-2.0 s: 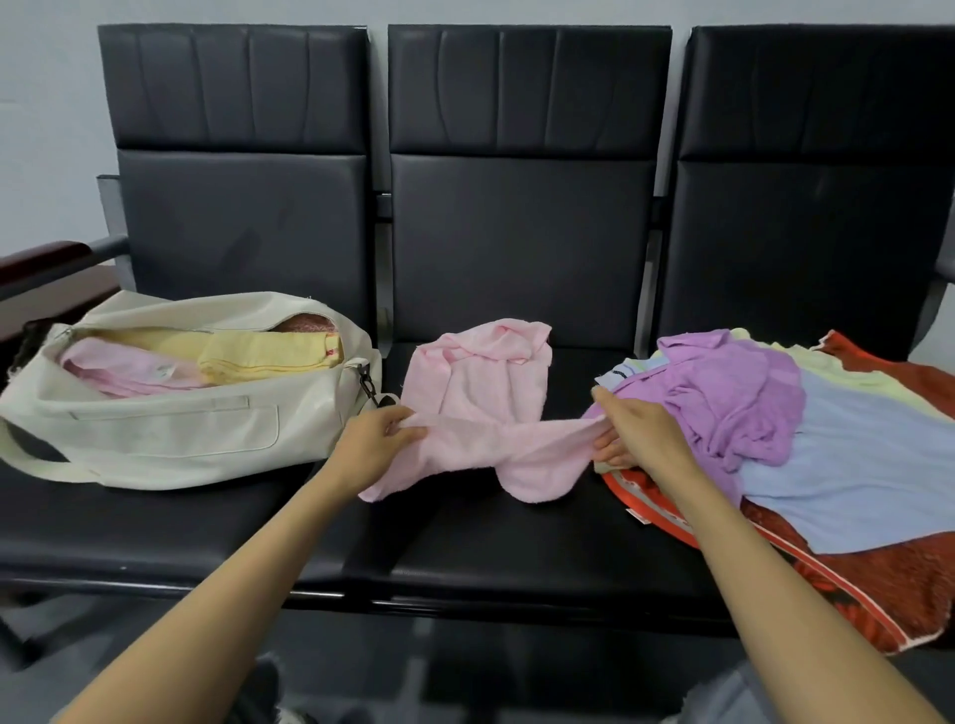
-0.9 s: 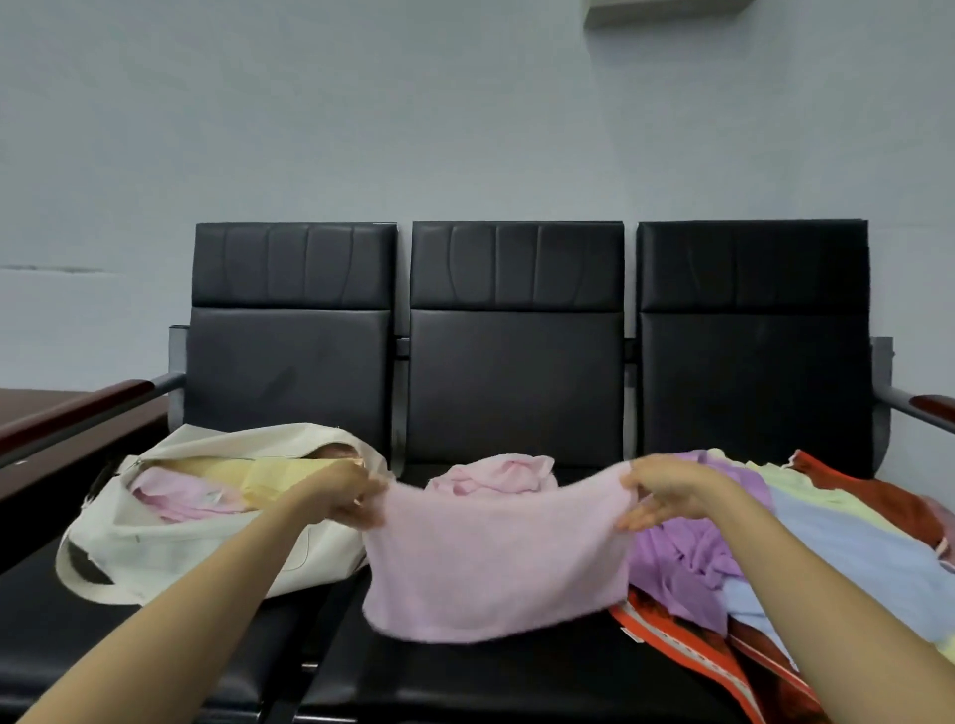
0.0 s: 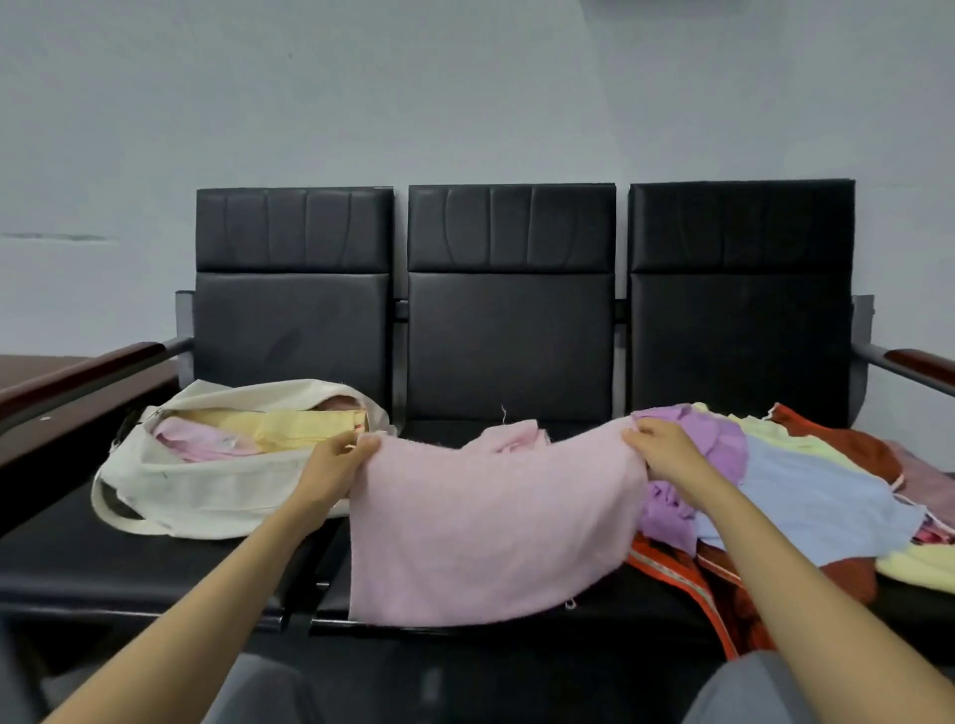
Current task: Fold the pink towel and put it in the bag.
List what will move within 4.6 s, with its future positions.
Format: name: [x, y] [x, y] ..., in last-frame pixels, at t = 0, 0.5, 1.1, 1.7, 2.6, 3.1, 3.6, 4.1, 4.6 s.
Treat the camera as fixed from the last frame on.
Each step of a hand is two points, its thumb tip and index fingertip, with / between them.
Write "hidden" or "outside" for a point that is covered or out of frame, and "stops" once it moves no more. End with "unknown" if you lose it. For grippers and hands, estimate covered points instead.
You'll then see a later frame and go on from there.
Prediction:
pink towel: [492, 522] [502, 544] [502, 547] [499, 546] [524, 394] [500, 364] [525, 411] [531, 415] [525, 430]
left hand: [377, 434]/[379, 454] [424, 499]/[421, 515] [421, 512]/[413, 513] [392, 511]/[384, 509] [388, 279]/[381, 271] [372, 235]/[377, 225] [378, 266]/[383, 253] [400, 284]/[412, 282] [415, 311]/[412, 292]
right hand: [626, 432]/[623, 443] [596, 494]/[595, 500] [581, 522]/[579, 516] [580, 527]/[560, 510] [646, 278]/[642, 237] [661, 239]/[648, 215] [651, 273]/[648, 256] [657, 289]/[664, 258] [643, 310]/[637, 291]

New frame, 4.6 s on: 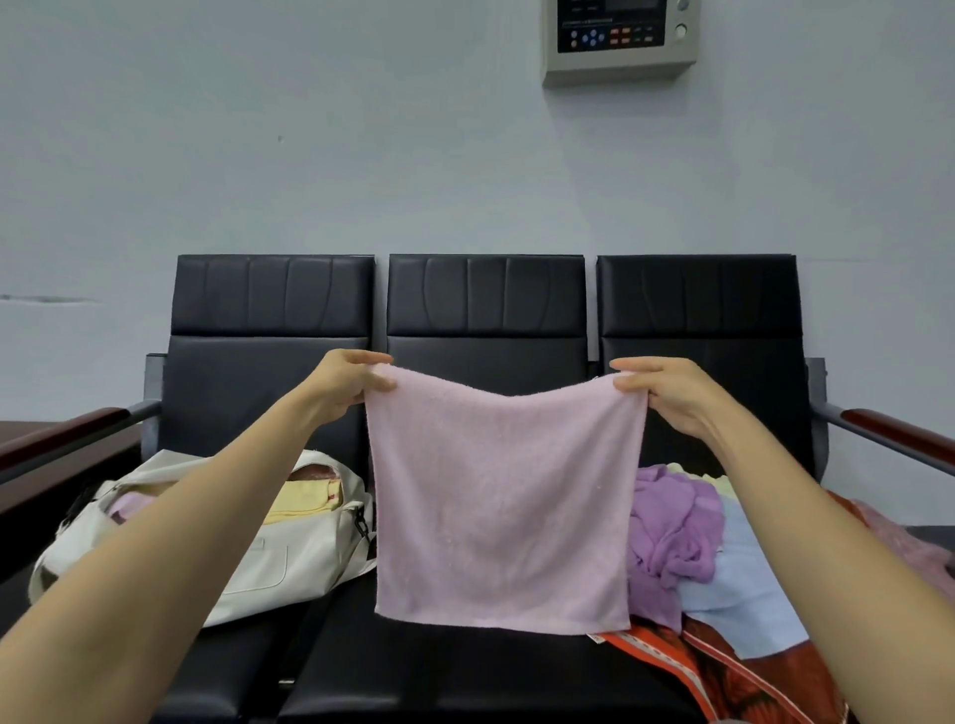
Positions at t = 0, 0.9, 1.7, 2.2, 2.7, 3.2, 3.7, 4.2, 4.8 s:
pink towel: [504, 505] [498, 482] [490, 468] [489, 507] [493, 601] [494, 611] [493, 619] [470, 605] [490, 614]
left hand: [394, 385]/[391, 365] [366, 351]/[364, 351] [361, 368]/[357, 363] [357, 341]/[356, 336] [374, 537]/[374, 532] [370, 636]/[367, 631] [388, 600]/[360, 615] [386, 552]/[381, 525] [495, 562]/[507, 532]
right hand: [613, 384]/[607, 365] [632, 352]/[631, 353] [625, 370]/[625, 372] [621, 339]/[628, 340] [584, 533]/[587, 533] [634, 638]/[617, 627] [568, 609]/[572, 616] [463, 650]/[454, 605] [532, 571]/[528, 582]

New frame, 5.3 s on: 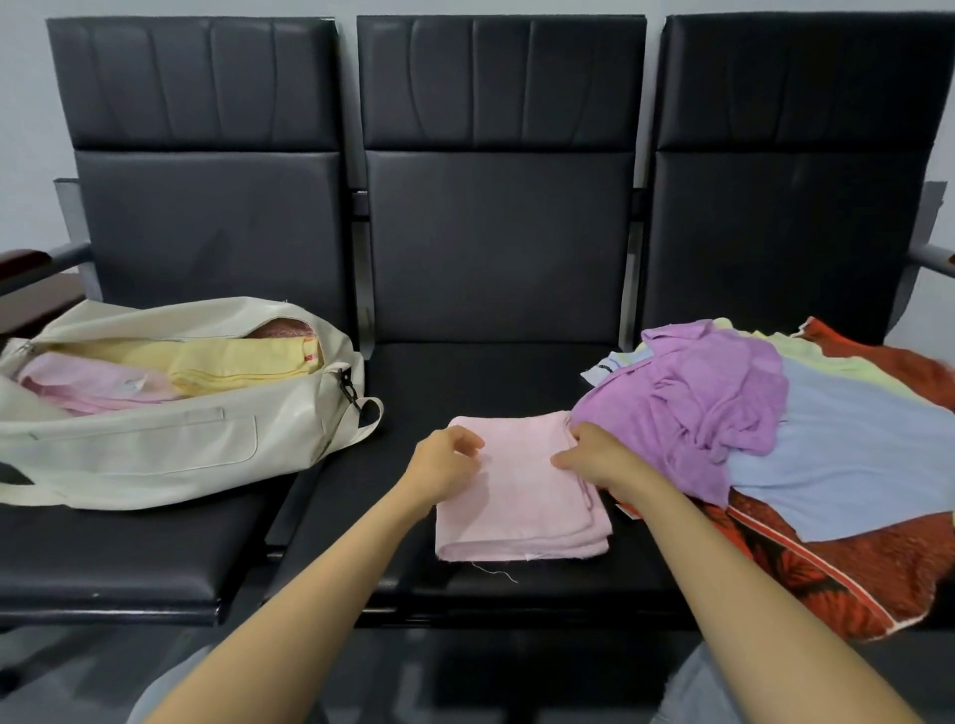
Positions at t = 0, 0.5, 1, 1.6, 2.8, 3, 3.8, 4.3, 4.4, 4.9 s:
pink towel: [519, 490] [519, 488] [512, 485] [493, 420] [294, 338] [237, 345] [233, 356] [243, 354] [245, 361] [237, 398]
left hand: [471, 461]/[480, 446] [474, 486]/[444, 490] [467, 475]/[446, 456] [441, 429]/[437, 374] [210, 331]/[209, 320] [156, 341]/[177, 332] [150, 331]/[140, 330] [165, 343]/[151, 330] [179, 356]/[162, 352] [146, 413]/[128, 387]
right hand: [560, 457]/[566, 441] [550, 475]/[577, 478] [538, 467]/[569, 424] [538, 436]/[529, 380] [329, 322]/[329, 301] [271, 323]/[271, 306] [252, 349]/[251, 330] [264, 354]/[270, 343] [255, 361]/[271, 359] [262, 368]/[277, 359]

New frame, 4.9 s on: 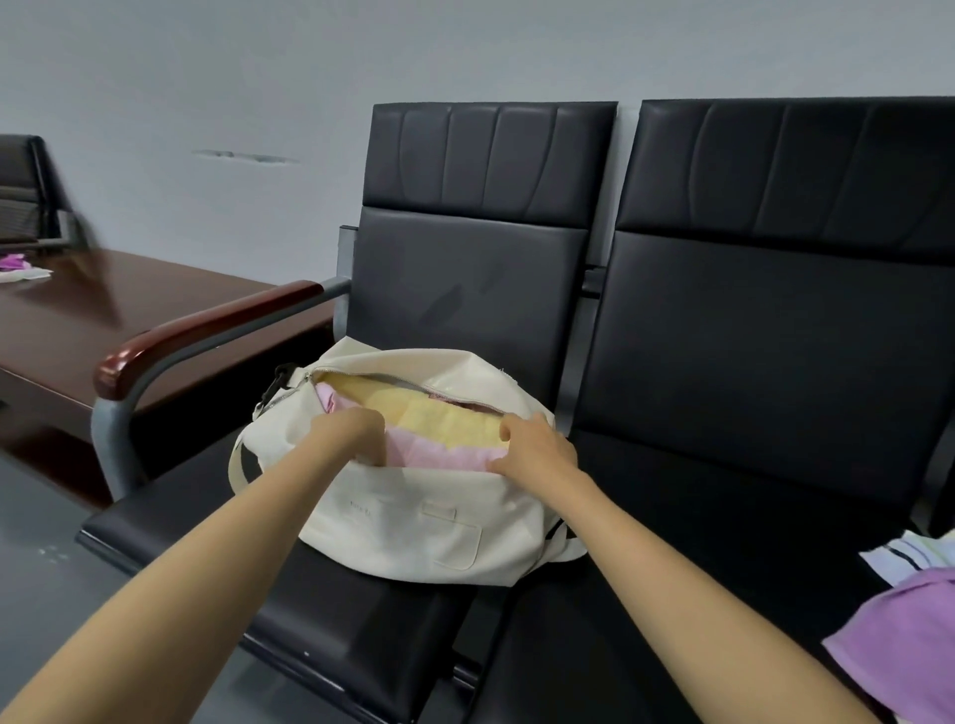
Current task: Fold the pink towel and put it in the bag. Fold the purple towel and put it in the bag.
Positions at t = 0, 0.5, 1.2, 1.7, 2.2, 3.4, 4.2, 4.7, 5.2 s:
pink towel: [436, 454] [464, 462] [408, 435] stops
purple towel: [906, 639] [906, 639] [906, 639] outside outside [833, 705] outside [837, 640] [725, 607]
left hand: [378, 469]/[366, 434] [449, 444]/[436, 460] [862, 560]/[836, 540] outside outside [687, 659]/[665, 608] [806, 612]/[789, 602] [792, 520]/[763, 426] [635, 617]/[616, 593]
right hand: [489, 454]/[503, 445] [494, 457]/[499, 481] outside outside outside [935, 691]/[953, 650] [931, 650]/[883, 625] outside [731, 680]/[726, 648]

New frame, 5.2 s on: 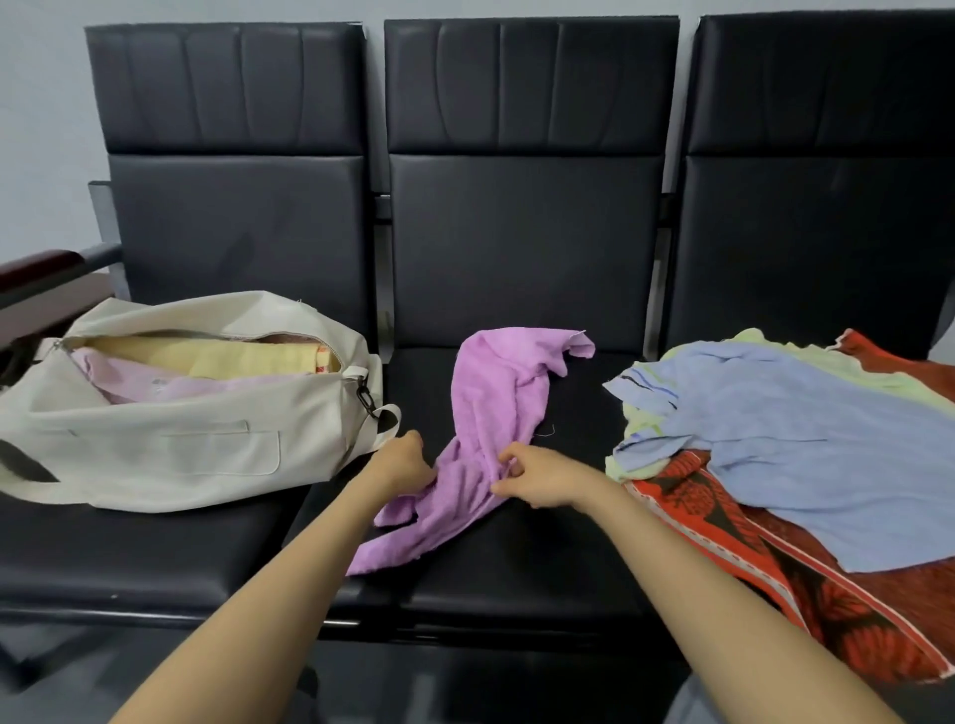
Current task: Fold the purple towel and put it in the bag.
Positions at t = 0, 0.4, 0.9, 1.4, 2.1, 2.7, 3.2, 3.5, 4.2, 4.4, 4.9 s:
purple towel: [480, 433] [485, 442] [529, 454] [536, 443] [539, 439] [528, 401] [535, 246] [544, 346] [515, 492] [516, 484] [515, 484]
left hand: [430, 468]/[419, 458] [461, 434]/[457, 454] [451, 492]/[442, 460] [488, 529]/[477, 506] [417, 423]/[420, 411] [286, 247]/[292, 286] [346, 144]/[350, 152] [346, 294]/[356, 321] [387, 443]/[377, 466] [399, 451]/[390, 465] [425, 476]/[428, 454]
right hand: [492, 483]/[497, 467] [512, 445]/[506, 447] [605, 447]/[600, 425] [530, 509]/[535, 505] [681, 426]/[650, 427] [787, 218]/[758, 231] [745, 155]/[704, 146] [733, 276]/[709, 316] [642, 440]/[646, 452] [641, 453]/[644, 452] [626, 463]/[611, 452]

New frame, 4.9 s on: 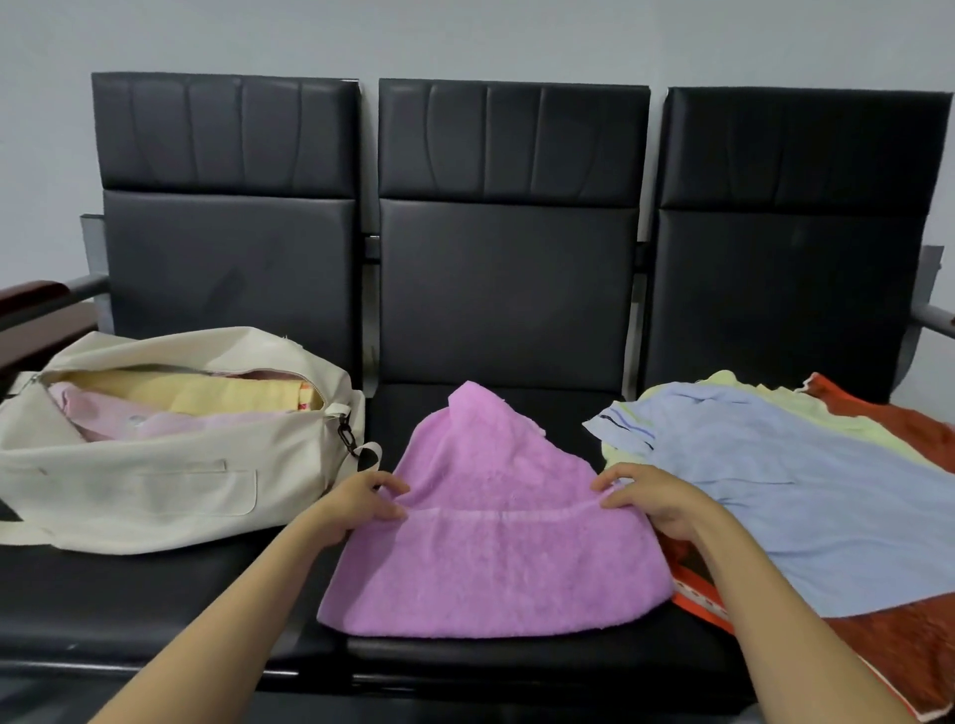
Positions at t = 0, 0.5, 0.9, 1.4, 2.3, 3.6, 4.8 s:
purple towel: [492, 525] [508, 504] [499, 521] [500, 379] [499, 333] [516, 370] [498, 384]
left hand: [403, 516]/[408, 494] [388, 464]/[391, 431] [367, 520]/[380, 492] [328, 288]/[326, 244] [311, 157]/[307, 100] [302, 180]/[300, 128] [205, 87]/[209, 80]
right hand: [602, 504]/[588, 493] [628, 460]/[615, 420] [615, 514]/[588, 477] [687, 307]/[683, 254] [728, 186]/[725, 146] [758, 180]/[765, 139] [827, 119]/[814, 137]

